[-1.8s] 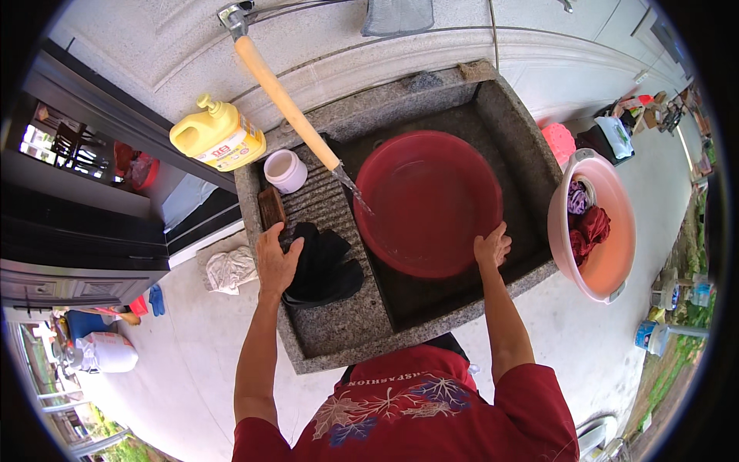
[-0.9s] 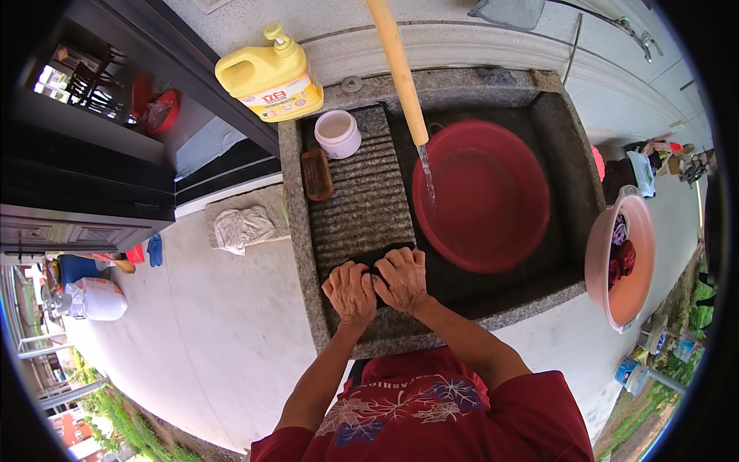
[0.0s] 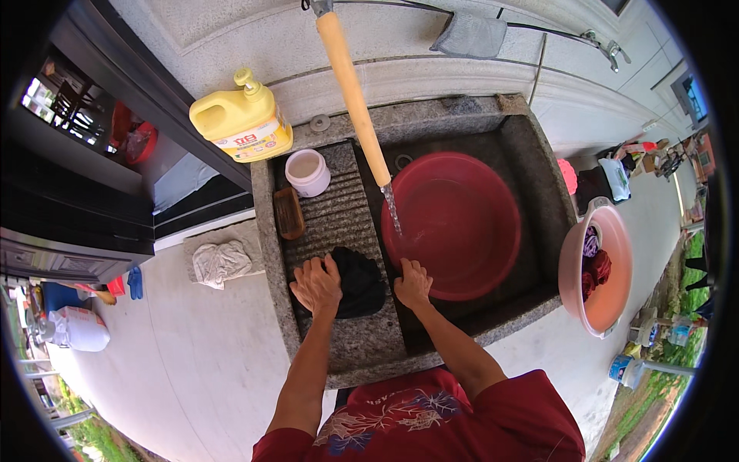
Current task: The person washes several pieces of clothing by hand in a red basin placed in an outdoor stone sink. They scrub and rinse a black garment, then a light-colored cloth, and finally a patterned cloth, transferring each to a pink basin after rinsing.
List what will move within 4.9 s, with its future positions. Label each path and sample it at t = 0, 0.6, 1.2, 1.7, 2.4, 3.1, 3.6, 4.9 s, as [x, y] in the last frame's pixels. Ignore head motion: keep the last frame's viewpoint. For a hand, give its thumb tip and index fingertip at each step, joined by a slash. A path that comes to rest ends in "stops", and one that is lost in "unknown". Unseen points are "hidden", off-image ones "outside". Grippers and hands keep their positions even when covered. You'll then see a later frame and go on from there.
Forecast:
black garment: [356, 283] [336, 307] [350, 310] [347, 288] [353, 317] [350, 289] [392, 315] [467, 248]
pink plastic basin: [597, 267] [597, 267] [597, 267] [597, 267] [597, 267] [597, 267] [597, 267] [582, 267]
left hand: [327, 257]/[322, 268] [319, 297]/[318, 288] [335, 287]/[333, 291] [318, 253]/[316, 259] [340, 282]/[336, 288] [348, 273]/[330, 265] [379, 327]/[380, 293] [482, 269]/[475, 266]
right hand: [399, 280]/[401, 261] [340, 298]/[345, 283] [346, 284]/[355, 290] [332, 249]/[339, 250] [353, 286]/[361, 290] [364, 320]/[375, 285] [426, 334]/[434, 316] [610, 306]/[606, 299]

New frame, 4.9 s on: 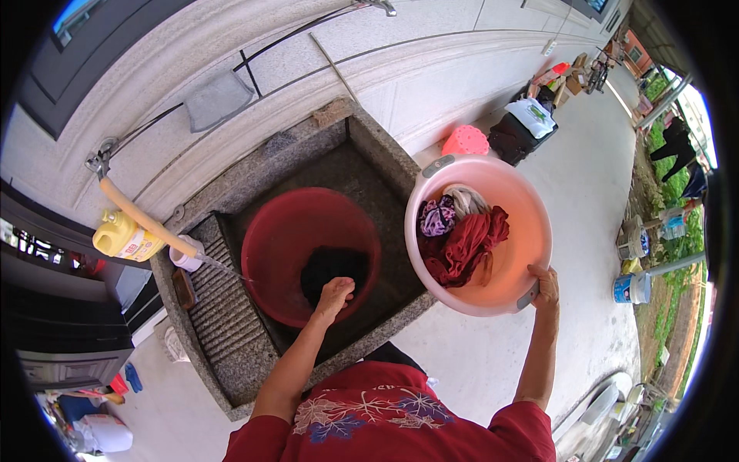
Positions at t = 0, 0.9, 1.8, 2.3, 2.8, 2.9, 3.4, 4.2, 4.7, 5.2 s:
pink plastic basin: [479, 236] [340, 216] [472, 233] stops
off-white cloth: [466, 200] [466, 200] [466, 200] [466, 200] [270, 258] [275, 259] [316, 254] [308, 244] [290, 255] [294, 238]
dark red garment: [466, 246] [287, 282] [318, 281] stops
left hand: [353, 283]/[352, 282] [291, 275]/[319, 272] [311, 295]/[305, 295] [309, 301]/[303, 297] [299, 294]/[277, 276] [312, 299]/[289, 282] [330, 286]/[305, 275] [346, 310]/[322, 282] [315, 288]/[292, 271] [318, 281]/[297, 275]
right hand: [530, 265]/[527, 257] [391, 275]/[393, 285] [500, 291]/[507, 285] [522, 304]/[530, 305] [285, 272]/[275, 263] [283, 268]/[275, 263] [341, 250]/[338, 243] [300, 250]/[303, 238] [306, 293]/[321, 287] [296, 254]/[299, 243]

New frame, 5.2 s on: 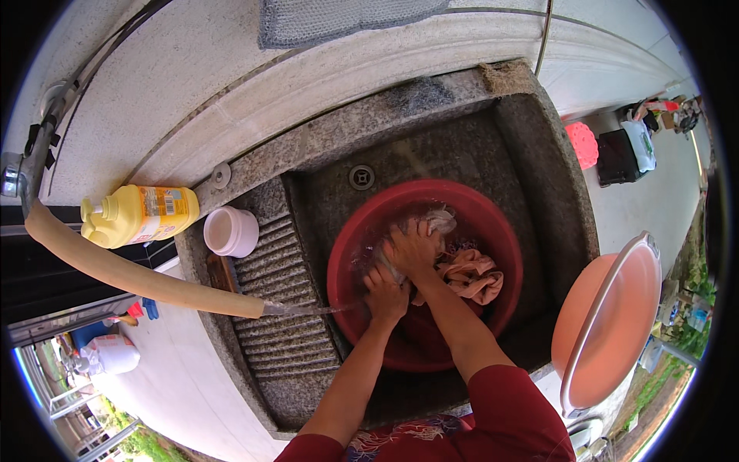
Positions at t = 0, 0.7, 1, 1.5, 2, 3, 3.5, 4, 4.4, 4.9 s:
peach cloth: [472, 276] [464, 268] [457, 277] [386, 244] [401, 231] [402, 255] [375, 293] [410, 294] [424, 281] [388, 239]
off-white cloth: [410, 245] [416, 334] [411, 345] [410, 329] [434, 335] stops
left hand: [409, 283]/[383, 267] [413, 371]/[395, 360] [425, 288]/[397, 251] [453, 339]/[447, 295] [383, 278]/[389, 268] [347, 271]/[368, 263] [355, 259]/[378, 258] [372, 269]/[401, 267] [389, 265]/[413, 252] [394, 266]/[382, 254]
right hand: [389, 244]/[395, 228] [469, 280]/[479, 260] [475, 273]/[468, 253] [396, 241]/[402, 216] [402, 233]/[410, 216] [433, 218]/[441, 210] [365, 320]/[367, 312] [450, 262]/[459, 258] [445, 259]/[445, 249] [399, 241]/[402, 225]

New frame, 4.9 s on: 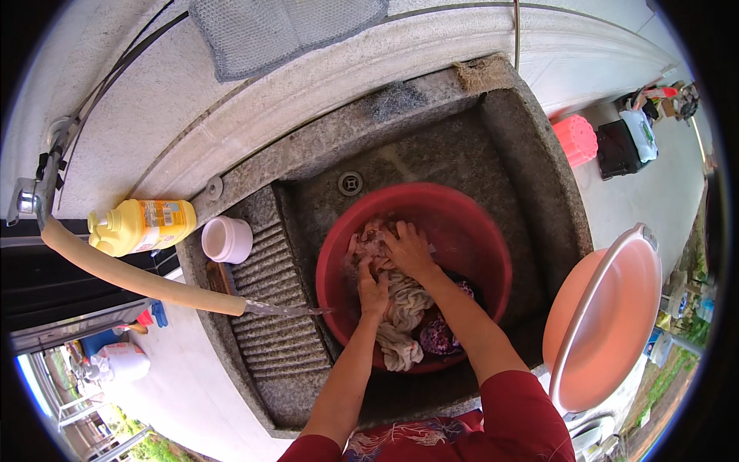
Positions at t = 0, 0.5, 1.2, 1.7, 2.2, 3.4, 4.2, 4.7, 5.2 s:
peach cloth: [376, 244] [364, 271] [368, 298] [384, 245] [401, 241] [374, 258] [379, 243] [390, 241] [413, 294]
left hand: [385, 269]/[374, 258] [341, 264]/[362, 254] [362, 278]/[373, 282] [353, 274]/[345, 266] [357, 275]/[377, 268] [345, 272]/[371, 259] [382, 282]/[369, 274] [374, 308]/[381, 303] [389, 313]/[404, 305]
right hand: [390, 245]/[392, 229] [339, 311]/[346, 305] [350, 278]/[358, 277] [412, 229]/[417, 206] [380, 254]/[382, 252] [370, 286]/[371, 281] [396, 245]/[395, 238] [417, 239]/[423, 229] [445, 311]/[438, 269]

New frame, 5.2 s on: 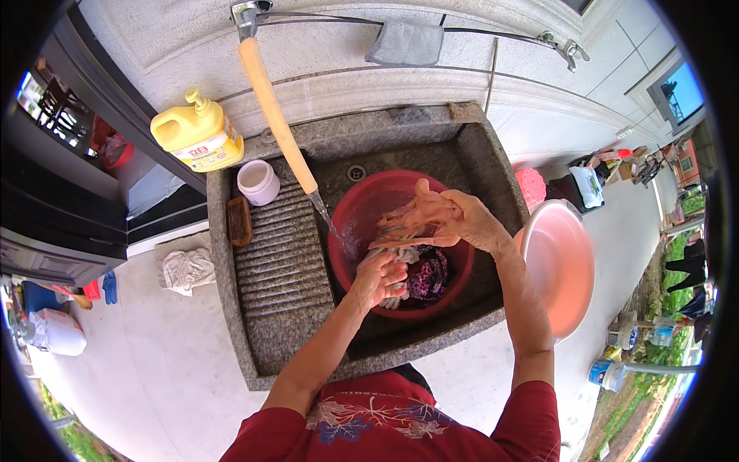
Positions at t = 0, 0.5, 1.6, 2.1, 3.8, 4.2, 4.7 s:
peach cloth: [418, 217] [431, 259] [392, 245] [396, 242] [389, 264] [392, 199] [405, 223]
left hand: [389, 251]/[395, 255] [381, 221]/[425, 230] [404, 255]/[417, 260] [435, 282]/[426, 276] [437, 314]/[425, 303] [426, 256]/[418, 245] [420, 263]/[409, 240]
right hand: [440, 227]/[434, 202] [454, 288]/[444, 287] [455, 230]/[429, 212] [396, 250]/[397, 244] [392, 251]/[408, 253] [404, 202]/[412, 210] [419, 210]/[424, 223]

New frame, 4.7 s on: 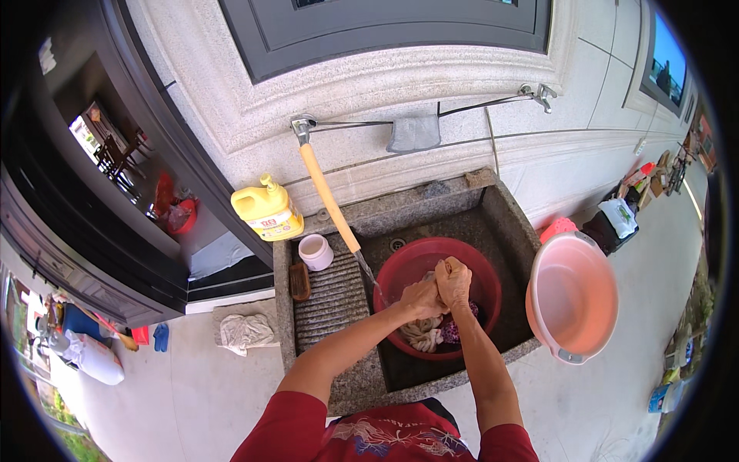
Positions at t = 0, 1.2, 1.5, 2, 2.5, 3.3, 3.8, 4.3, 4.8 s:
peach cloth: [443, 283] [563, 311] stops
off-white cloth: [423, 331] [423, 331] [423, 331] [428, 302] [429, 303] [439, 272] [431, 303] [424, 291] [425, 294]
left hand: [448, 305]/[440, 289] [349, 198]/[344, 181] [401, 307]/[401, 303] [426, 351]/[421, 338] [417, 334]/[415, 325] [424, 271]/[436, 275] [413, 286]/[408, 289] [404, 269]/[414, 271] [402, 277]/[412, 279]
right hand: [443, 261]/[448, 272] [594, 273]/[596, 274] [521, 278]/[521, 272] [440, 316]/[442, 308] [433, 322]/[432, 312] [448, 254]/[443, 248] [447, 283]/[453, 277] [412, 295]/[414, 281] [406, 269]/[412, 272]

